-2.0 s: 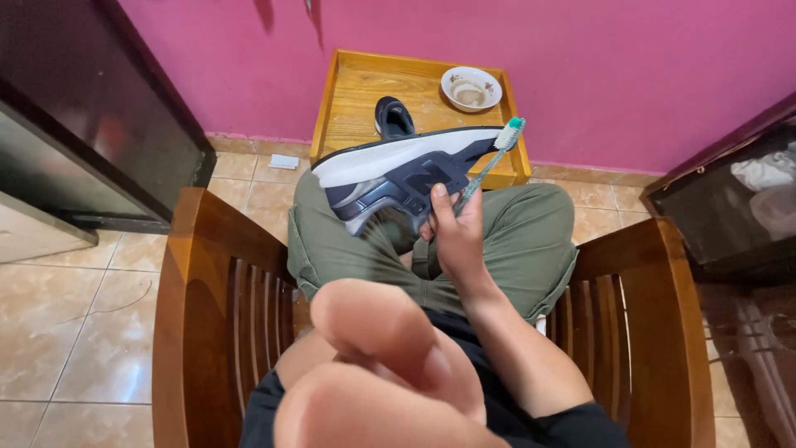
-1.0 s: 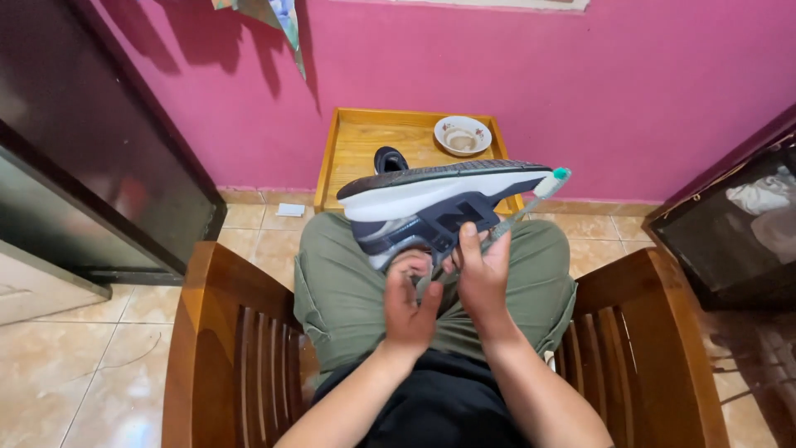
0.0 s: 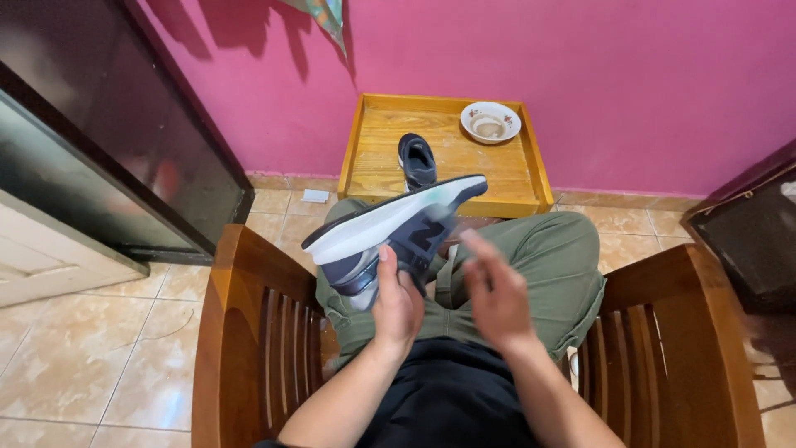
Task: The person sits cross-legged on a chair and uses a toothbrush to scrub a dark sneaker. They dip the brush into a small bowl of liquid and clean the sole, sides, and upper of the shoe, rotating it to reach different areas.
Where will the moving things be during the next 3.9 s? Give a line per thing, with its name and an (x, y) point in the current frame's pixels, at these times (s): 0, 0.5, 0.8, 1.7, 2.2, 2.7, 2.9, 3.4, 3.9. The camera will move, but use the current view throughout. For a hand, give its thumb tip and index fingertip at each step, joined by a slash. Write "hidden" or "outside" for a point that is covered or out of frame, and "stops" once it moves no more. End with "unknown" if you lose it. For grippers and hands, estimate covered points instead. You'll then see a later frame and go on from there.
navy sneaker with white midsole: (389, 236) (384, 232) (387, 233) (374, 234) (384, 238) (376, 235) (386, 238) (387, 236) (360, 234)
green toothbrush: (455, 229) (445, 241) (465, 234) (501, 213) (440, 236) (429, 235) (431, 252) (423, 250) (480, 216)
left hand: (379, 226)/(406, 228) (360, 244)/(387, 227) (360, 254)/(386, 231) (343, 256)/(370, 226) (363, 259)/(388, 242) (375, 252)/(404, 249) (375, 255)/(413, 267) (356, 251)/(401, 265) (338, 256)/(376, 254)
right hand: (464, 265)/(460, 237) (466, 267)/(458, 244) (483, 255)/(474, 233) (512, 235)/(502, 215) (470, 248)/(455, 230) (457, 255)/(446, 234) (452, 275)/(436, 252) (444, 267)/(431, 244) (491, 247)/(486, 222)

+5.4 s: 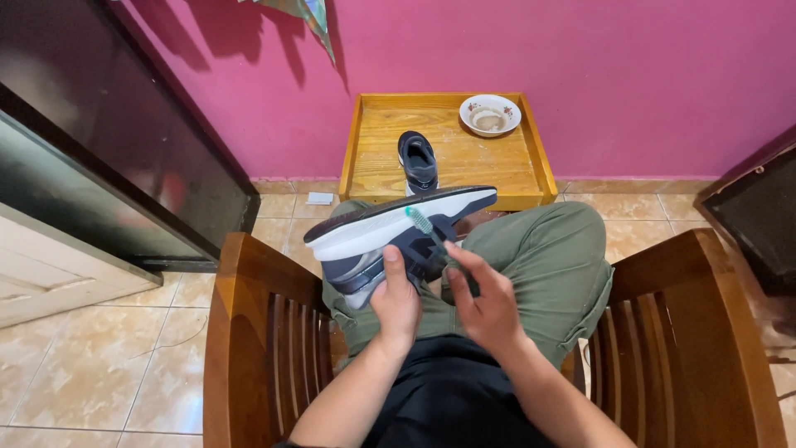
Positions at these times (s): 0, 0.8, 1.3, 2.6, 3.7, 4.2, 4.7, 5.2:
navy sneaker with white midsole: (392, 240) (537, 162) (663, 202) (712, 219) (532, 127) (463, 119) (428, 90) (405, 113)
green toothbrush: (438, 240) (595, 177) (743, 240) (790, 265) (602, 132) (524, 104) (529, 97) (445, 122)
left hand: (396, 250)/(413, 262) (546, 173)/(522, 197) (663, 206)/(629, 242) (714, 200)/(682, 216) (532, 136)/(532, 155) (450, 131)/(481, 155) (405, 86)/(435, 111) (388, 105)/(412, 120)
right hand: (453, 270)/(446, 245) (588, 207)/(605, 177) (714, 270)/(757, 241) (772, 304)/outside (616, 176)/(624, 145) (536, 141)/(539, 107) (524, 131)/(532, 102) (458, 143)/(453, 115)

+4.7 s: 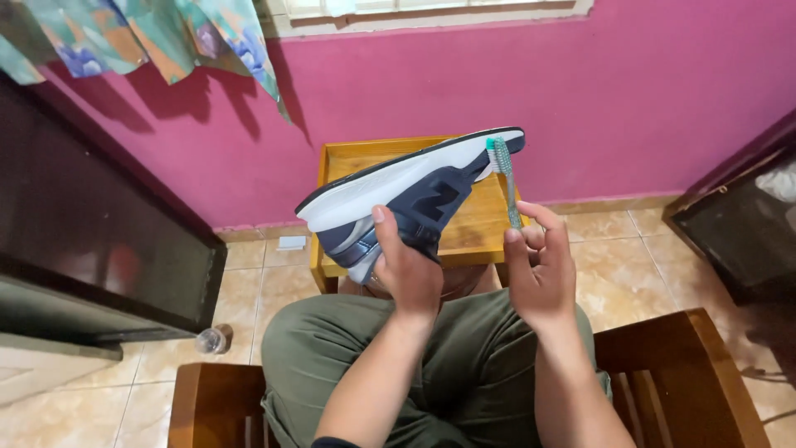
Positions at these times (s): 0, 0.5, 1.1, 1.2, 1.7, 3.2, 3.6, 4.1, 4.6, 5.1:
navy sneaker with white midsole: (400, 199) (377, 206) (380, 190) (374, 190) (298, 210) (325, 225) (325, 229) (332, 223) (359, 208) (384, 204)
green toothbrush: (511, 199) (421, 217) (457, 174) (467, 160) (474, 175) (475, 158) (474, 167) (477, 168) (482, 156) (457, 153)
left hand: (374, 202)/(410, 215) (357, 202)/(384, 208) (369, 182)/(383, 193) (363, 187)/(374, 196) (284, 222)/(287, 214) (330, 238)/(301, 231) (333, 242)/(304, 236) (338, 235)/(309, 228) (373, 211)/(346, 210) (388, 213)/(369, 192)
right hand: (508, 234)/(514, 204) (437, 237)/(430, 212) (466, 195)/(463, 191) (473, 190)/(472, 180) (480, 192)/(479, 187) (477, 182)/(477, 166) (480, 185)/(478, 170) (479, 188)/(479, 174) (482, 178)/(485, 163) (456, 181)/(450, 176)

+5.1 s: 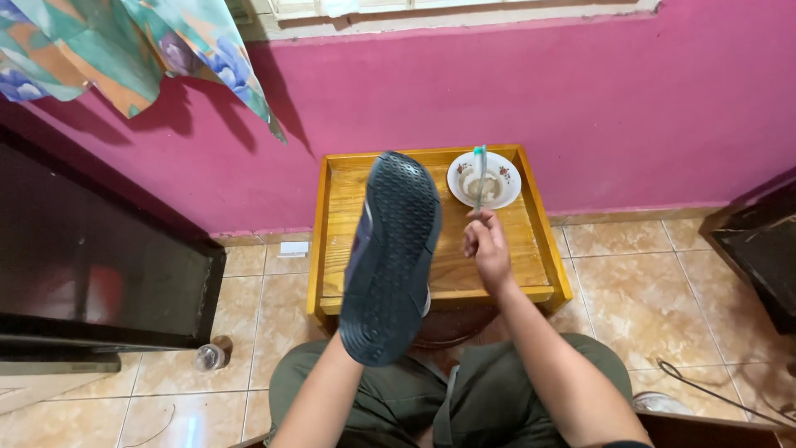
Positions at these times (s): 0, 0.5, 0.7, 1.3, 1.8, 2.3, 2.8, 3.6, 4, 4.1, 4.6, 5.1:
navy sneaker with white midsole: (391, 259) (413, 263) (414, 252) (422, 204) (397, 228) (381, 228) (378, 236) (370, 233) (394, 226) (395, 228) (397, 233) (410, 243)
green toothbrush: (480, 187) (454, 208) (447, 200) (477, 182) (438, 228) (438, 235) (438, 266) (441, 237) (463, 227) (464, 228) (450, 245) (462, 228)
left hand: (396, 268)/(373, 244) (408, 259)/(409, 255) (408, 258)/(416, 265) (430, 298)/(365, 241) (439, 312)/(330, 252) (385, 309)/(333, 241) (358, 305)/(337, 242) (350, 304)/(331, 238) (363, 300)/(345, 231) (364, 301)/(346, 230) (366, 307)/(348, 232) (378, 318)/(359, 238)
right hand: (478, 220)/(471, 214) (452, 266)/(445, 220) (447, 278)/(455, 206) (425, 240)/(486, 173) (397, 299)/(448, 204) (471, 239)/(465, 230) (466, 255)/(465, 252) (476, 242)/(466, 238) (486, 233)/(479, 225) (493, 228)/(487, 223) (486, 242)/(481, 237) (487, 233)/(487, 230)

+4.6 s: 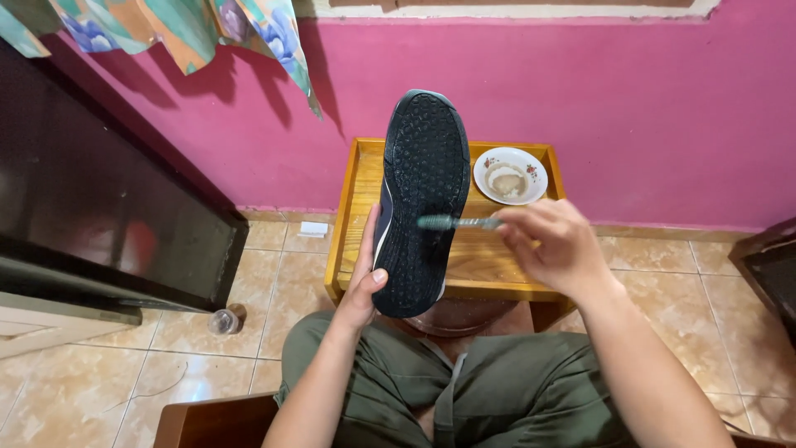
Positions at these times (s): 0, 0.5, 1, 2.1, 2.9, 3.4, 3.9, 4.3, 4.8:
navy sneaker with white midsole: (420, 204) (432, 215) (428, 206) (438, 229) (451, 237) (588, 258) outside outside outside
green toothbrush: (470, 223) (484, 209) (478, 221) (494, 198) (499, 209) (664, 290) outside outside outside
left hand: (385, 269)/(373, 200) (395, 280)/(383, 207) (393, 263)/(390, 206) (409, 293)/(394, 227) (422, 305)/(409, 233) (514, 332)/(517, 238) outside outside outside
right hand: (506, 223)/(501, 218) (507, 216)/(508, 213) (500, 231)/(502, 227) (502, 217)/(505, 213) (512, 234)/(514, 225) (663, 325)/(674, 318) outside outside outside

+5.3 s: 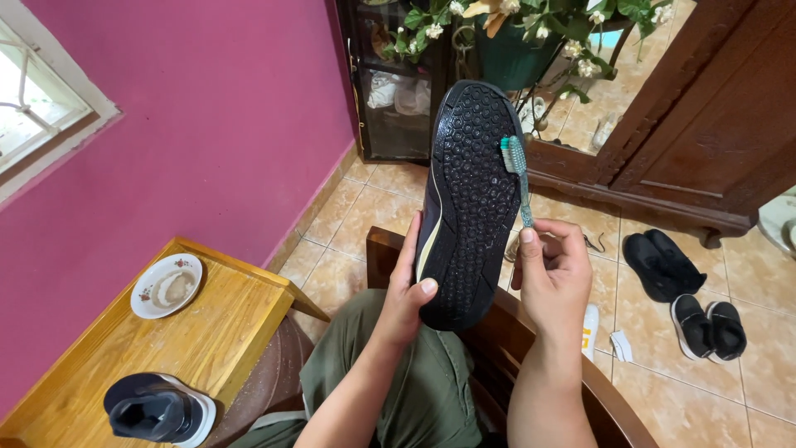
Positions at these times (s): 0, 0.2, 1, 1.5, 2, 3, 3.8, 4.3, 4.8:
navy sneaker with white midsole: (470, 207) (465, 207) (396, 208) (273, 225) (90, 368) (35, 439) (72, 441) outside outside
green toothbrush: (524, 198) (519, 198) (449, 190) (314, 191) (136, 305) (82, 387) (115, 398) (131, 442) (122, 440)
left hand: (438, 280)/(418, 211) (434, 282)/(413, 213) (378, 284)/(359, 215) (278, 311)/(232, 259) (145, 443)/(51, 428) outside outside outside outside
right hand: (532, 231)/(536, 222) (529, 231)/(533, 220) (458, 219)/(461, 211) (336, 217)/(335, 207) (167, 306)/(165, 298) (117, 388)/(108, 386) (139, 390)/(141, 389) (161, 438)/(154, 431) (153, 437)/(145, 431)

